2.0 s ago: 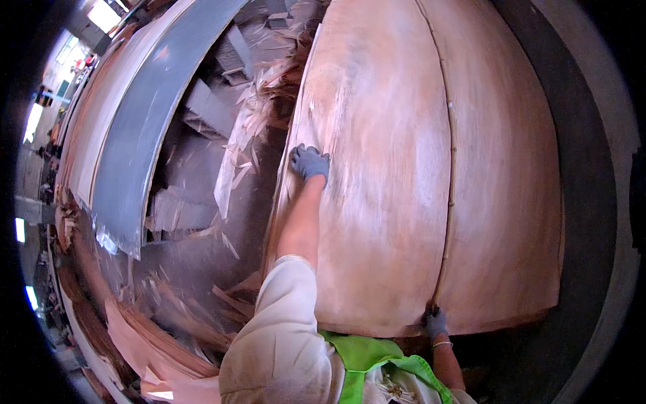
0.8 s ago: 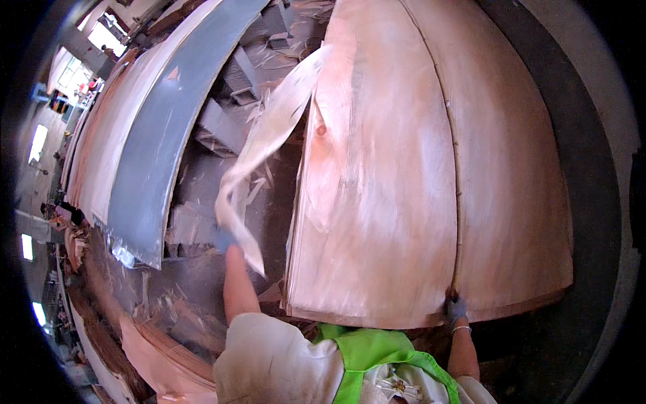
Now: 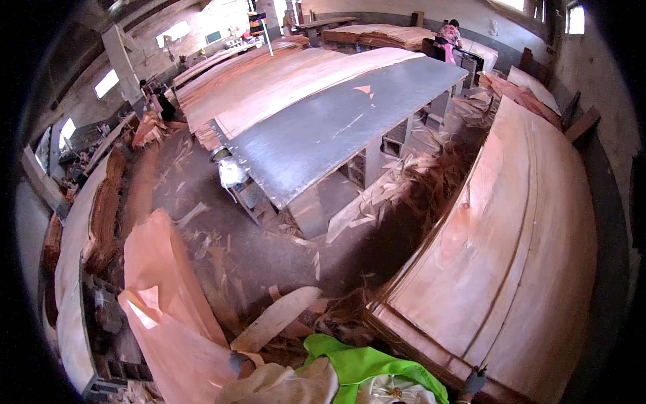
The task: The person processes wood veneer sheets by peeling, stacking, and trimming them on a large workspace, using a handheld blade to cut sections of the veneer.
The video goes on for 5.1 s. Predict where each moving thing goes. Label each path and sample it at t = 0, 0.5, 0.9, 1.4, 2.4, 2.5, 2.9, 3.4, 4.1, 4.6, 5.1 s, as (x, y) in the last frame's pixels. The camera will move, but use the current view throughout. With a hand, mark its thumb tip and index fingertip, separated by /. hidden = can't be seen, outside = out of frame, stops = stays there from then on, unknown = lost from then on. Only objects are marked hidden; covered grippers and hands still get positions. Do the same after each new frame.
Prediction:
long bamboo stick: (519, 237) (407, 153) (299, 112) (251, 111) (241, 108) (243, 107) (249, 104) (255, 92) (266, 92) (280, 68) hidden
narrow veneer strip: (278, 316) (260, 289) hidden hidden hidden hidden hidden hidden hidden hidden hidden
large pale veneer sheet: (308, 83) (308, 83) (308, 83) (308, 83) (308, 83) (308, 83) (308, 83) (267, 106) (259, 97) (253, 83) (256, 79)
small handheld blade: (482, 371) (392, 256) (299, 172) (279, 158) (253, 139) (253, 139) (249, 141) (251, 140) (246, 124) (241, 93) (228, 108)
left hand: (253, 332)/(245, 334) (243, 272)/(239, 269) (220, 217)/(221, 213) (218, 163)/(223, 163) (188, 151)/(190, 153) (188, 150)/(191, 152) (198, 140)/(200, 141) (221, 121)/(220, 123) (232, 126)/(230, 128) (229, 132)/(230, 135) (225, 137)/(226, 140)
right hand: (478, 367)/(479, 370) (381, 255)/(380, 260) (290, 173)/(289, 177) (225, 162)/(225, 167) (248, 141)/(253, 144) (248, 142)/(253, 144) (247, 144)/(248, 145) (249, 141)/(252, 142) (242, 126)/(246, 128) (236, 96)/(241, 94) (225, 109)/(229, 110)

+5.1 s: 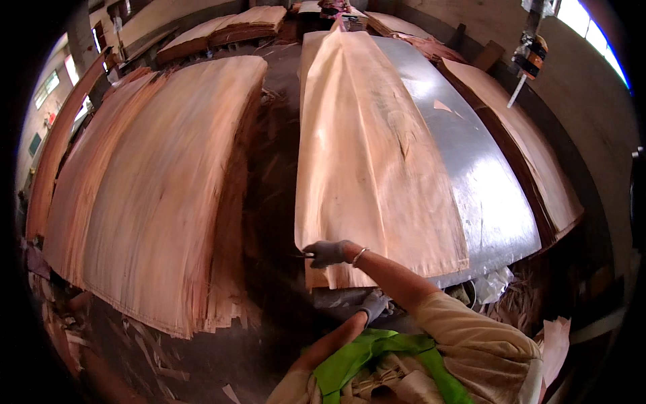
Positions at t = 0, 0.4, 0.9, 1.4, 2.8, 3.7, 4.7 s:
large pale veneer sheet: (348, 146) (345, 165) (341, 190) (330, 184) (469, 181) (473, 174) (486, 180)
small handheld blade: (305, 256) (395, 246) (425, 251) (442, 241) (548, 248) (541, 226) (542, 250)
left hand: (388, 299)/(390, 298) (397, 291)/(397, 296) (339, 326)/(344, 321) (304, 291)/(307, 289) (443, 296)/(441, 285) (474, 268)/(471, 267) (469, 238)/(457, 231)
right hand: (312, 265)/(305, 256) (390, 247)/(391, 253) (408, 254)/(411, 257) (422, 243)/(432, 250) (543, 251)/(544, 248) (536, 232)/(536, 229) (538, 256)/(537, 251)

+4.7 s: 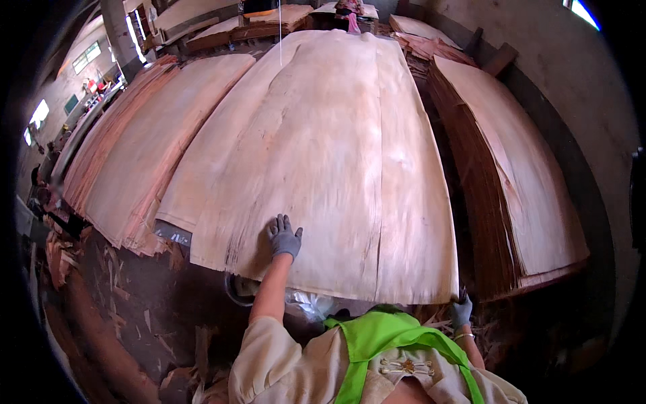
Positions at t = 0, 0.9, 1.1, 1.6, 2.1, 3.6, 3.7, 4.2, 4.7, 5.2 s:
long bamboo stick: hidden (505, 172) (512, 172) (509, 179) (466, 191) (411, 169) (417, 171) (412, 200) stops
large pale veneer sheet: (333, 162) (400, 175) (417, 175) (421, 165) (401, 164) (364, 180) (356, 199) stops
small handheld blade: (463, 293) (515, 298) (524, 287) (523, 277) hidden (427, 256) (432, 251) hidden hidden hidden
left hand: (300, 229)/(284, 216) (378, 249)/(364, 233) (398, 245)/(385, 229) (377, 225)/(368, 211) (365, 223)/(356, 209) (359, 229)/(349, 214) (352, 240)/(341, 226) (360, 377)/(346, 380) outside outside
right hand: (453, 299)/(453, 291) (508, 299)/(509, 291) (517, 290)/(518, 281) (516, 280)/(516, 271) (455, 312)/(456, 311) (423, 257)/(422, 259) (426, 254)/(425, 257) (397, 261)/(396, 260) (388, 303)/(387, 301) (387, 392)/(389, 388)

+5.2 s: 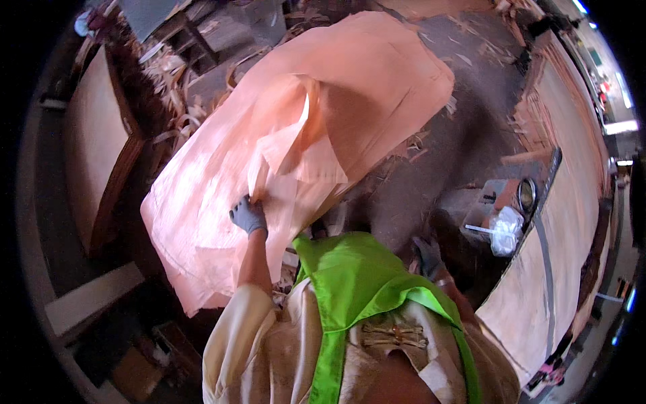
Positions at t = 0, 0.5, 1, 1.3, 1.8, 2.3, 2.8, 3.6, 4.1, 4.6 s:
pink veneer sheet with knot: (338, 126) (338, 126) (312, 132) (314, 130) (305, 129) (348, 146) (458, 231) outside outside outside
curled pink veneer scrap: (298, 136) (205, 168) (198, 160) (198, 154) (169, 131) (162, 124) (235, 133) (306, 178) stops
small handheld blade: hidden (373, 137) (384, 127) (380, 125) (386, 113) (488, 135) (594, 324) outside outside outside
left hand: (258, 201)/(248, 198) (201, 255)/(202, 258) (192, 266)/(191, 265) (184, 264)/(183, 263) (120, 272)/(117, 269) (123, 222)/(114, 204) (196, 221)/(192, 219) (478, 350)/(477, 359) (524, 352)/(527, 347) (543, 342)/(545, 338)
right hand: (415, 238)/(414, 241) (363, 139)/(363, 142) (374, 123)/(376, 125) (377, 125)/(381, 131) (371, 110)/(372, 112) (468, 122)/(470, 119) (595, 314)/(598, 304) outside outside outside

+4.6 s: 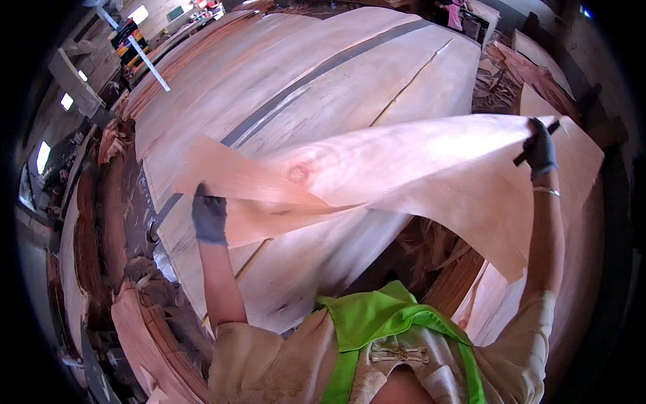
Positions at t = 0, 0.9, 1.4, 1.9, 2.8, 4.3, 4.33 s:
pink veneer sheet with knot: (404, 172) (317, 133) (311, 140) (322, 147) (313, 163) (269, 177) (269, 177)
small handheld blade: (537, 143) (448, 129) (417, 127) (419, 133) (434, 137) (195, 186) (196, 186)
left hand: (200, 185)/(203, 177) (200, 247)/(201, 238) (233, 248)/(232, 241) (238, 258)/(241, 255) (242, 250)/(238, 260) (204, 191)/(192, 190) (203, 191)/(193, 190)
right hand: (535, 119)/(532, 123) (451, 84)/(442, 84) (405, 117)/(409, 120) (410, 120)/(408, 125) (432, 126)/(433, 129) (201, 186)/(204, 186) (203, 186)/(205, 186)

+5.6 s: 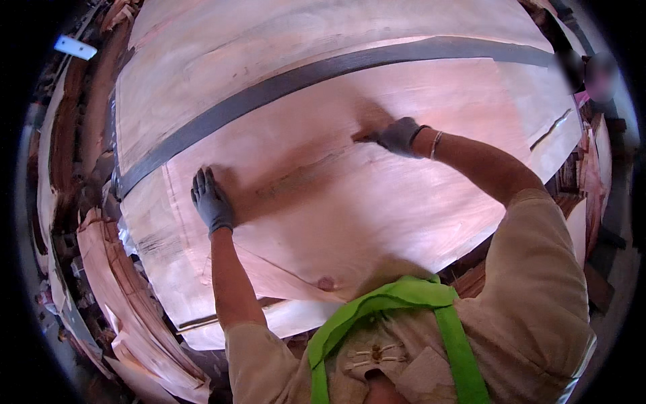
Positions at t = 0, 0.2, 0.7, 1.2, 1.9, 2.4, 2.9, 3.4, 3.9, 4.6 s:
pink veneer sheet with knot: (343, 182) (354, 179) (403, 166) (418, 153) (417, 153) (408, 163) stops
small handheld blade: (365, 138) (369, 137) (434, 118) (464, 105) (501, 71) (475, 64) (512, 84) (481, 63) (468, 66) (446, 72)
left hand: (217, 184)/(209, 167) (271, 159)/(254, 142) (338, 142)/(327, 124) (432, 101)/(421, 79) (442, 104)/(434, 83) (442, 103)/(434, 82) (443, 101)/(435, 81) (443, 102)/(434, 82) (445, 102)/(439, 83) (459, 119)/(445, 96)
right hand: (363, 137)/(349, 131) (377, 138)/(361, 134) (441, 114)/(432, 111) (469, 96)/(462, 97) (505, 73)/(500, 72) (484, 69)/(477, 65) (518, 87)/(510, 81) (481, 66)/(480, 62) (574, 131)/(577, 130) (448, 82)/(445, 81)

